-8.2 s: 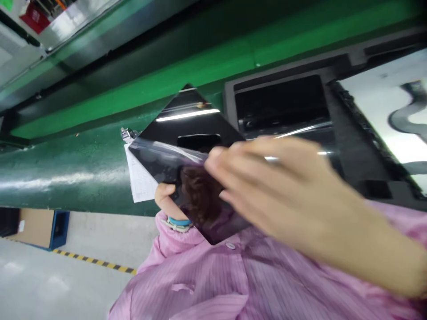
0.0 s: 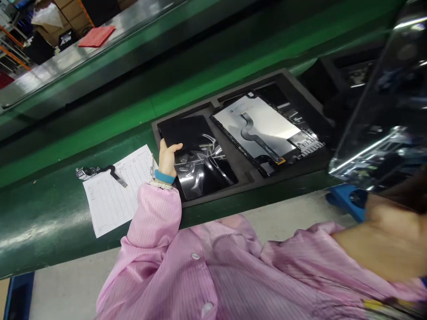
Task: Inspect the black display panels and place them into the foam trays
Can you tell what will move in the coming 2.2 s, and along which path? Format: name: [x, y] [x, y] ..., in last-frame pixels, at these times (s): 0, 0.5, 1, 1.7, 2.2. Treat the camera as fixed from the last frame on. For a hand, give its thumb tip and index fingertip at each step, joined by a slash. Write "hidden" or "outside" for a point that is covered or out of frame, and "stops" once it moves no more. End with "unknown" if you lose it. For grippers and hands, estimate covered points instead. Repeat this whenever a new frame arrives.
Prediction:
black display panel with bubbled film: hidden [268, 106] [155, 160] [138, 161] [122, 158]
left hand: [182, 144]/[173, 134] [180, 140]/[173, 123] [124, 163]/[147, 160] [106, 171]/[128, 154] [98, 168]/[120, 153]

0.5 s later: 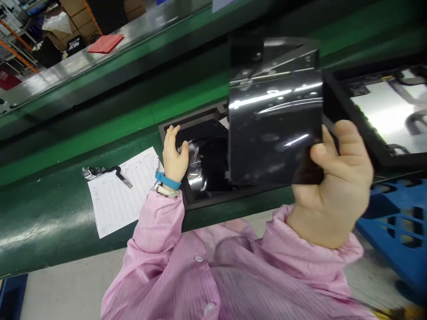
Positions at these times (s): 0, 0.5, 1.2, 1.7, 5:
black display panel with bubbled film: [276, 111] [164, 160] [146, 160] [131, 158] hidden
left hand: [187, 142]/[180, 125] [132, 162]/[154, 160] [114, 169]/[136, 154] [107, 166]/[128, 153] unknown
right hand: [304, 151]/[331, 122] [196, 162]/[200, 146] [152, 151]/[158, 155] [143, 171]/[142, 145] unknown

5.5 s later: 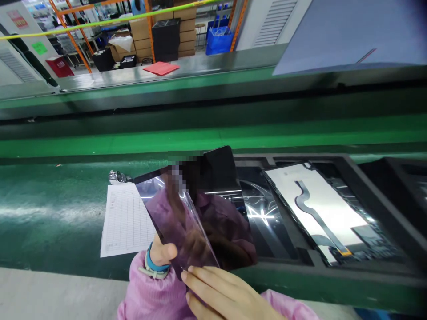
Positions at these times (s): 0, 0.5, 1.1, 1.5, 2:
black display panel with bubbled film: [199, 215] [213, 229] [215, 227] [219, 230] [193, 245]
right hand: [206, 297]/[187, 295] [283, 180]/[265, 171] [349, 163]/[271, 174] [291, 183]/[264, 175] [230, 197]/[228, 203]

